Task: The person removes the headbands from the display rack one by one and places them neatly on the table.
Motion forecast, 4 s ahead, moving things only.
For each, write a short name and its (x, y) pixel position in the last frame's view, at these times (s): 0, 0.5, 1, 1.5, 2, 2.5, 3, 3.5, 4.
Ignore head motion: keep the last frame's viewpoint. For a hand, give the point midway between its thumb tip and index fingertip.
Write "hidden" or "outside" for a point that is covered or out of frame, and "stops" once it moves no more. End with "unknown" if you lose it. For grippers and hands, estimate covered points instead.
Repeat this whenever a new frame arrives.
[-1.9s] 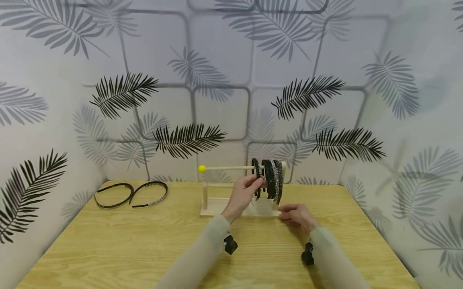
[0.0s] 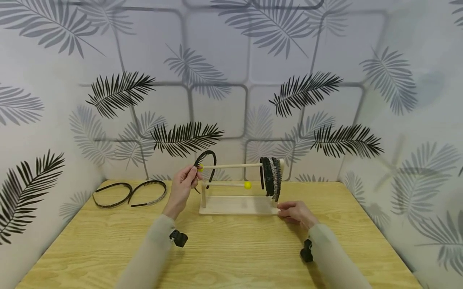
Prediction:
black toothed headband: (205, 169) (195, 168) (193, 177) (189, 188) (182, 192) stops
left hand: (204, 166) (198, 164) (201, 177) (204, 185) (202, 189) (202, 193) (201, 191) (200, 184) (205, 182)

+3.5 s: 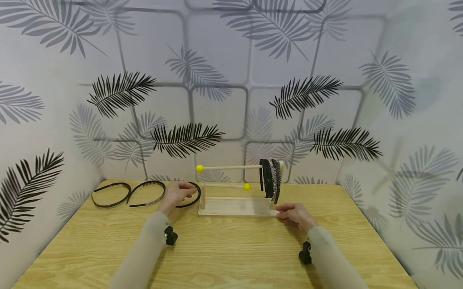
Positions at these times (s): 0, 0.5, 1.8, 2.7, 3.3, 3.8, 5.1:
black toothed headband: (263, 176) (263, 176) (263, 176) (263, 176) (263, 176) (262, 175) (240, 177)
left hand: (200, 185) (204, 183) (233, 183) (254, 182) (265, 180) (267, 178) (244, 175)

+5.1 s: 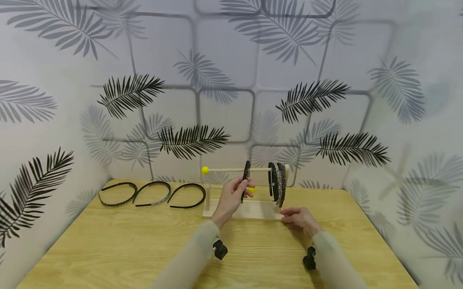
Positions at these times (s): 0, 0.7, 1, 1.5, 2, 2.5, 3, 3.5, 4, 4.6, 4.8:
black toothed headband: (245, 180) (228, 180) (219, 178) (212, 174) (202, 173) (190, 175) (179, 182) (170, 186) (154, 194) (135, 206) (128, 210)
left hand: (249, 177) (230, 173) (220, 170) (212, 168) (205, 167) (195, 169) (187, 175) (178, 179) (163, 188) (144, 199) (140, 201)

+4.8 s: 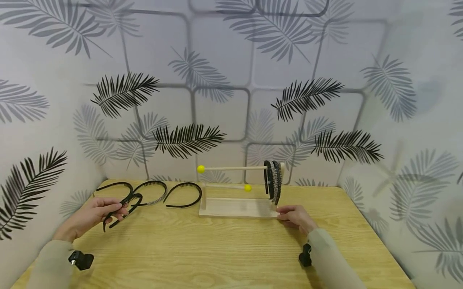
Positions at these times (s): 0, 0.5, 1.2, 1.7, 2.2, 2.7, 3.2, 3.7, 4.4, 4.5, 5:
black toothed headband: (123, 210) (106, 218) (95, 223) (92, 225) stops
left hand: (135, 201) (123, 210) (116, 223) (118, 225) (117, 225) (118, 220) (127, 209) (142, 204) (169, 201) (172, 201) (191, 199)

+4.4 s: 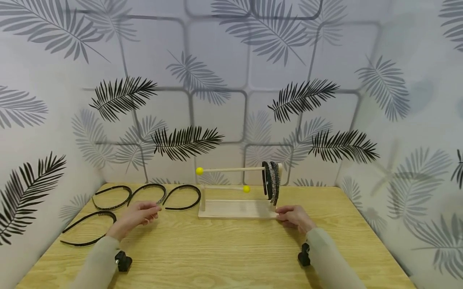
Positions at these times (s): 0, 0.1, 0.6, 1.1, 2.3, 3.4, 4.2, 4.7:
left hand: (168, 204) (171, 203) (190, 201) (204, 202) (220, 202) (240, 191) (259, 186) (267, 181)

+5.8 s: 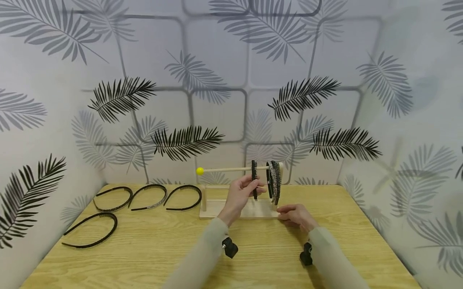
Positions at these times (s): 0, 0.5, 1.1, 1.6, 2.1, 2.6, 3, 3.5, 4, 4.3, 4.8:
black toothed headband: (255, 179) (242, 177) (227, 176) (214, 177) (204, 173) (197, 173) (190, 179) (181, 189) (168, 201) (162, 207) (149, 218)
left hand: (259, 176) (246, 175) (230, 174) (213, 169) (202, 166) (200, 169) (196, 174) (190, 185) (184, 195) (182, 201) (171, 213)

